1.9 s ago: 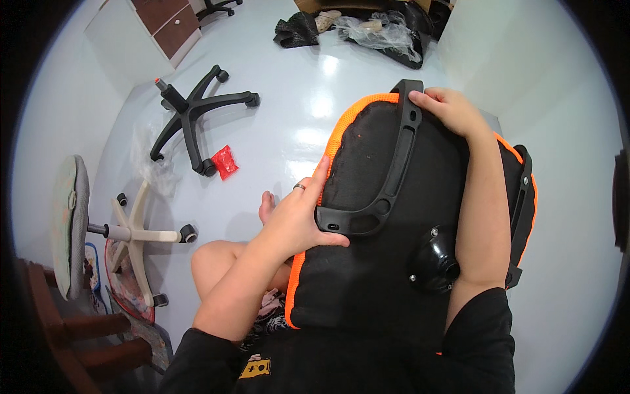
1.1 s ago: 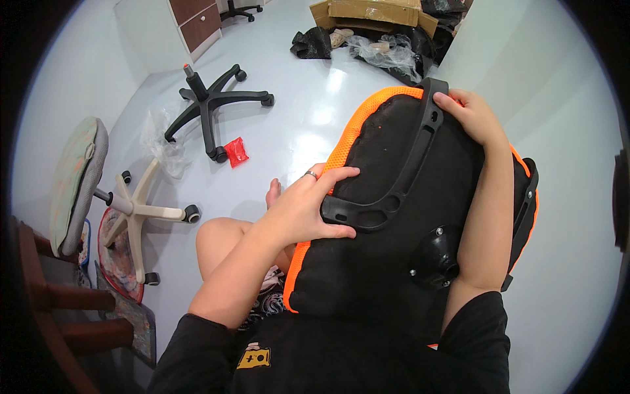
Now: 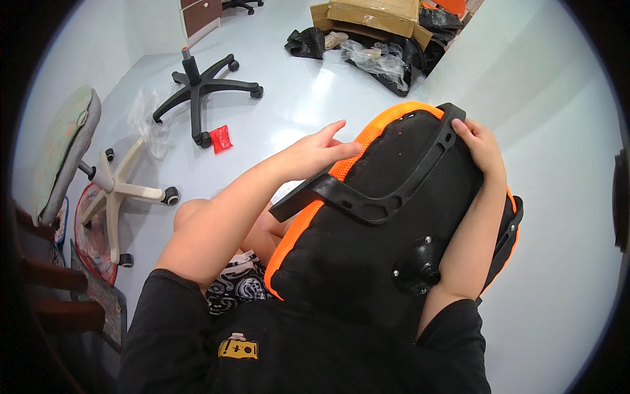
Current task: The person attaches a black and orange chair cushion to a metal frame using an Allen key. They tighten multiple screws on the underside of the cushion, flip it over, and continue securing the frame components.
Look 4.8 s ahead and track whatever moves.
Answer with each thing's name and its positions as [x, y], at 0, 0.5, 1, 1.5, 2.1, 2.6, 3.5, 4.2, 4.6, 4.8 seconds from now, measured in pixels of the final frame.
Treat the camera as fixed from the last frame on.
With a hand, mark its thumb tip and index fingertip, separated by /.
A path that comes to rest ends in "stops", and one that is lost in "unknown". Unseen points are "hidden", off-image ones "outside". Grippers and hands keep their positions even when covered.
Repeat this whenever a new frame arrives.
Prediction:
black and orange seat cushion: [396, 222] [414, 224] [418, 228] [412, 219] [416, 221] [394, 210] [388, 185] [321, 161] [337, 168] [343, 166]
black plastic armrest: [408, 187] [388, 179] [397, 174] [391, 176] [382, 185] [319, 136] [227, 61] [176, 94] [198, 90] [225, 87]
left hand: [358, 150]/[342, 128] [462, 117]/[466, 105] [464, 117]/[455, 105] [431, 144]/[410, 111] [430, 142]/[414, 88] [365, 87]/[371, 55] outside [217, 14]/outside [250, 14]/outside [283, 21]/outside
right hand: [453, 120]/[459, 139] [441, 121]/[448, 119] [440, 121]/[463, 107] [435, 116]/[458, 101] [495, 124]/[503, 122] [429, 322]/[428, 322] [423, 273]/[412, 264] [418, 245]/[415, 245] [405, 240]/[408, 233] [400, 237]/[403, 231]

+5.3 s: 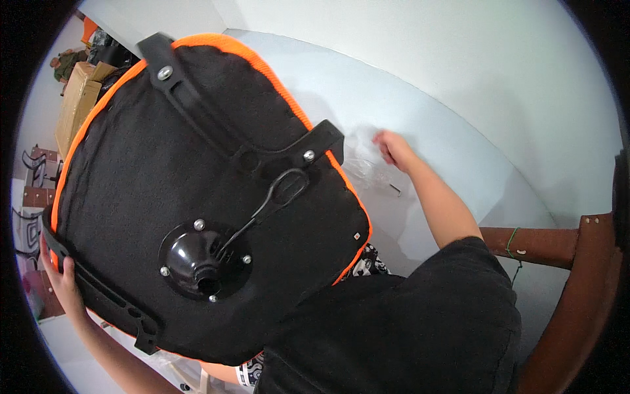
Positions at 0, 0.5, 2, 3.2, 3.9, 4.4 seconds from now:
black and orange seat cushion: [202, 202] [187, 236] [194, 240] [204, 223] [204, 228] [195, 233]
black plastic armrest: [108, 300] [143, 263] [154, 268] [142, 279] [150, 277] [150, 269]
silver Allen key: [395, 188] hidden [138, 265] [138, 247] [220, 286] hidden
silver screw: hidden hidden [222, 230] [250, 233] hidden hidden
left hand: [67, 254]/[45, 233] [95, 223]/[58, 211] [112, 239]/[81, 231] [106, 244]/[83, 231] [115, 245]/[86, 234] [116, 241]/[86, 229]
right hand: [376, 144]/[372, 144] [421, 152]/[424, 151] [191, 197]/[190, 194] [236, 190]/[230, 193] [267, 268]/[245, 258] [362, 147]/[357, 146]

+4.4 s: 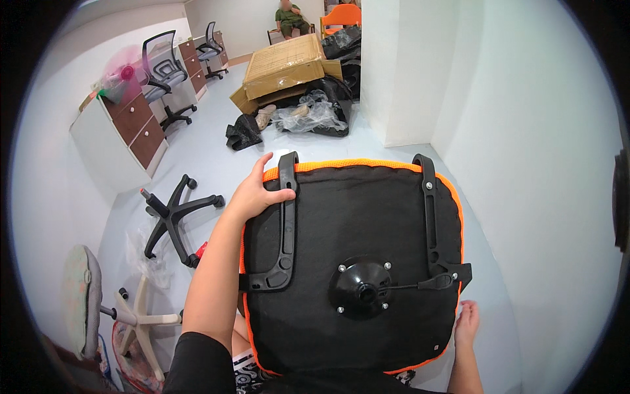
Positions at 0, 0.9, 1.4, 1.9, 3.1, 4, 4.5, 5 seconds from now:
black and orange seat cushion: [352, 264] [344, 219] hidden hidden [405, 281] [338, 278] [361, 267] [350, 269]
black plastic armrest: [286, 241] [236, 243] hidden hidden [128, 203] [306, 235] [307, 247] [293, 258]
silver Allen key: hidden hidden hidden hidden hidden [500, 316] [378, 359] [373, 373]
left hand: [295, 197]/[269, 153] [219, 176]/[158, 83] unknown
right hand: [464, 307]/[461, 304] [464, 293]/[445, 300] [552, 149]/[524, 130] [586, 122]/[557, 93] [446, 309]/[421, 319] [503, 301]/[498, 296] [379, 369]/[365, 354] [357, 383]/[338, 371]

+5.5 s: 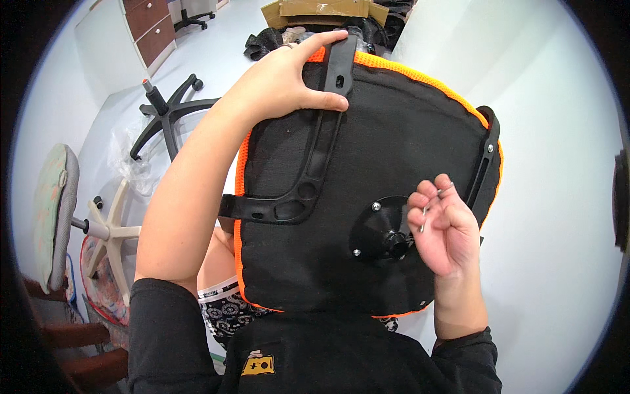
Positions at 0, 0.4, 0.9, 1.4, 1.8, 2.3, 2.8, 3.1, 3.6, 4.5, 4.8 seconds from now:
black and orange seat cushion: [364, 187] [376, 183] [337, 210] [352, 205] [351, 205] [351, 204] [344, 206] [345, 204] [342, 206] [343, 195] [341, 193]
black plastic armrest: [316, 163] [305, 157] [317, 147] [352, 149] [352, 149] [348, 142] [342, 146] [340, 145] stops
silver Allen key: [433, 199] [412, 186] [404, 53] hidden hidden hidden hidden hidden hidden hidden hidden
silver screw: [422, 225] [399, 202] hidden hidden hidden hidden hidden hidden hidden hidden hidden
left hand: [338, 106]/[341, 35] [331, 99]/[334, 26] [343, 91]/[336, 32] [379, 95]/[346, 4] [380, 100]/[349, 2] [370, 99]/[340, 7] [367, 103]/[339, 12] [362, 104]/[336, 13] [362, 102]/[333, 11] [310, 98]/[262, 37] [263, 182]/[267, 133]
right hand: [433, 215]/[444, 181] [406, 192]/[425, 179] [377, 55]/[387, 43] [371, 39]/[383, 57] [373, 45]/[384, 60] [363, 49]/[377, 63] [362, 52]/[372, 65] [359, 55]/[371, 65] [355, 65]/[361, 67] [351, 66]/[360, 65] [358, 65]/[365, 65]

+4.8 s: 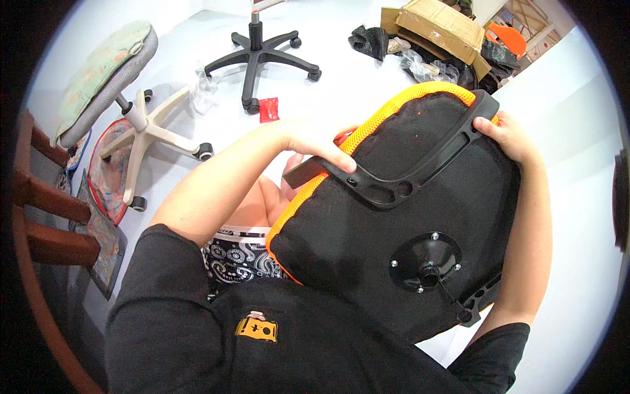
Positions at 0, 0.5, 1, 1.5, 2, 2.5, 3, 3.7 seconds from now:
black and orange seat cushion: [406, 215] [402, 216] [418, 217] [423, 214] [425, 210] [430, 189] [428, 185] [426, 184]
black plastic armrest: [425, 171] [433, 175] [421, 176] [427, 174] [440, 180] [457, 174] [437, 169] [441, 172]
silver Allen key: hidden hidden hidden [491, 223] [528, 273] [503, 159] [503, 166] [385, 213]
silver screw: hidden hidden hidden hidden hidden hidden [521, 173] [365, 197]
left hand: [354, 170]/[368, 128] [364, 181]/[370, 131] [357, 183]/[366, 140] [358, 183]/[370, 139] [375, 182]/[385, 145] [358, 192]/[374, 147] [352, 185]/[378, 139] [357, 184]/[362, 145]
right hand: [473, 120]/[473, 121] [479, 124]/[476, 128] [479, 113]/[487, 126] [489, 232]/[513, 221] [529, 275]/[539, 285] [515, 163]/[520, 161] [518, 167]/[512, 163] [386, 219]/[378, 206]

